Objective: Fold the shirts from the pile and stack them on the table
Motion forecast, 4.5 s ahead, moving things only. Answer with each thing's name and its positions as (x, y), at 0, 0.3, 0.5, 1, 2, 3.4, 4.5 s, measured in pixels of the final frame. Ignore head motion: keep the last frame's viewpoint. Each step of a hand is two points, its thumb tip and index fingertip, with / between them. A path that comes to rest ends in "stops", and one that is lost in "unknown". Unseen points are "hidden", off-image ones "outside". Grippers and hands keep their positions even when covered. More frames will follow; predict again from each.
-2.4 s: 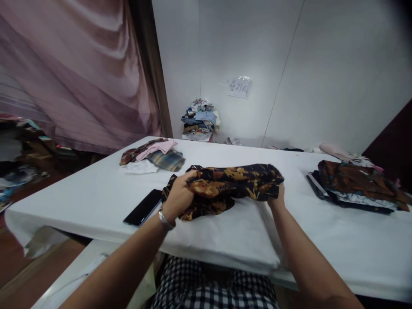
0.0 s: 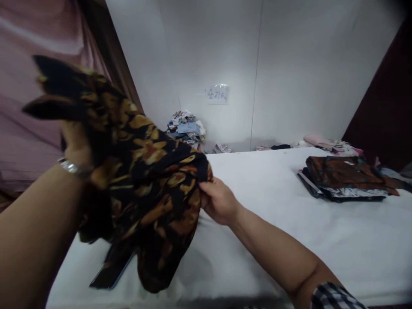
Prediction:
black and gold floral shirt: (142, 172) (220, 162) (240, 187) (234, 191) (236, 211) (234, 204) (237, 201)
right hand: (197, 187)/(188, 188) (255, 168)/(252, 171) (280, 194)/(277, 195) unknown

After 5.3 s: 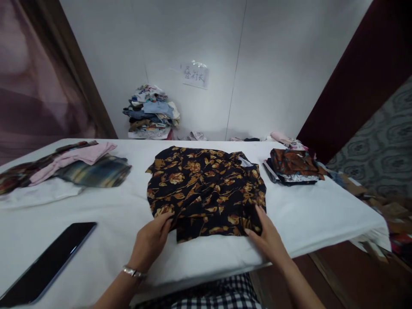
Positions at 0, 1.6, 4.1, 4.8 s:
black and gold floral shirt: (206, 191) (200, 178) (191, 182) (191, 181)
right hand: (254, 225)/(257, 206) (233, 179)/(236, 171) (263, 186)/(254, 181) (231, 170)/(229, 172)

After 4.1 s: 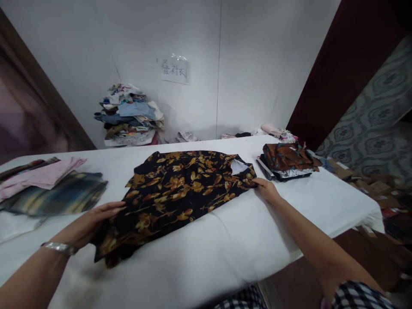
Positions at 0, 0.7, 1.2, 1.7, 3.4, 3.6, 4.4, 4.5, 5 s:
black and gold floral shirt: (179, 193) (179, 192) (177, 191) (180, 188) (183, 192) (181, 191) (176, 203) (181, 200) (188, 201)
left hand: (126, 208)/(126, 205) (122, 205)/(123, 197) (161, 225)/(161, 211) (158, 227)/(159, 210) (156, 233)/(163, 225) (154, 227)/(164, 226) (139, 250)/(151, 244) (140, 251)/(152, 245) (148, 258)/(152, 231)
right hand: (259, 185)/(249, 181) (224, 172)/(222, 175) (243, 173)/(242, 173) (246, 163)/(244, 164) (246, 167)/(247, 167) (240, 172)/(242, 172) (248, 170)/(247, 169) (255, 165)/(255, 162) (233, 192)/(231, 184)

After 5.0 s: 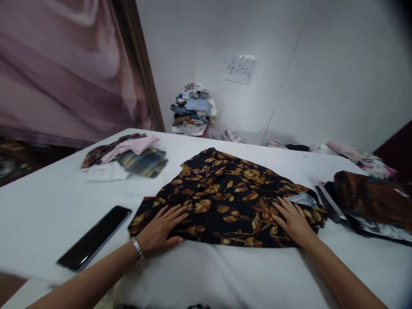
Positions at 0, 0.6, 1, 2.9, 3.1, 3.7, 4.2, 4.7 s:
black and gold floral shirt: (225, 202) (234, 205) (233, 203) (227, 204) (231, 204) (231, 198) (224, 209) (218, 213)
left hand: (183, 239)/(190, 216) (157, 217)/(149, 210) (160, 213)/(160, 212) (183, 181)/(183, 179) (200, 171)/(202, 161) (195, 158)/(196, 156) (184, 191)/(186, 193) (176, 199)/(180, 201)
right hand: (277, 214)/(275, 203) (251, 249)/(246, 228) (247, 240)/(244, 221) unknown

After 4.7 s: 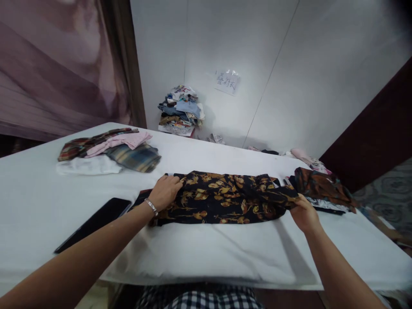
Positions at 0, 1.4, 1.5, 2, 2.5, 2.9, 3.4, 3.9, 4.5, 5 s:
black and gold floral shirt: (216, 197) (227, 200) (226, 199) (214, 196) (216, 196) (213, 197) stops
left hand: (178, 188)/(180, 191) (240, 192)/(238, 190) (234, 192)/(234, 192) (197, 171)/(200, 175) (197, 193)/(200, 190) (175, 178)/(184, 164) (180, 182)/(184, 178) (177, 198)/(186, 191) (189, 197)/(188, 188) (188, 198)/(187, 187)
right hand: (294, 200)/(293, 195) (281, 192)/(275, 188) (271, 190)/(265, 184) (264, 184)/(256, 177) (264, 171)/(263, 173) (267, 174)/(268, 176) (241, 183)/(240, 180) (253, 201)/(248, 199) (237, 184)/(237, 177) (243, 181)/(246, 176)

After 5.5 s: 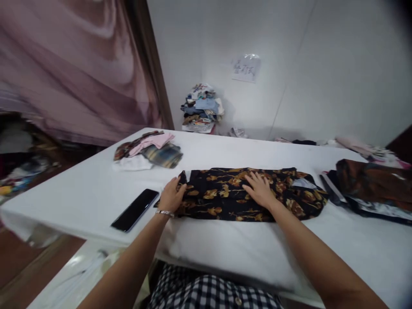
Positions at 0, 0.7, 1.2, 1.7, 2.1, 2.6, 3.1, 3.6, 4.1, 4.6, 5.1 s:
black and gold floral shirt: (238, 195) (250, 196) (256, 195) (274, 197) (272, 197) (266, 195) (221, 203) (216, 201) stops
left hand: (187, 185)/(185, 180) (188, 188)/(176, 188) (192, 182)/(191, 180) unknown
right hand: (246, 185)/(246, 176) (241, 194)/(242, 184) (246, 191)/(243, 182) (263, 181)/(258, 174) (259, 181)/(256, 173) (265, 176)/(261, 171) (278, 176)/(272, 173) (259, 173)/(260, 167) (257, 171)/(257, 169) (246, 172)/(245, 166) (227, 184)/(233, 176)

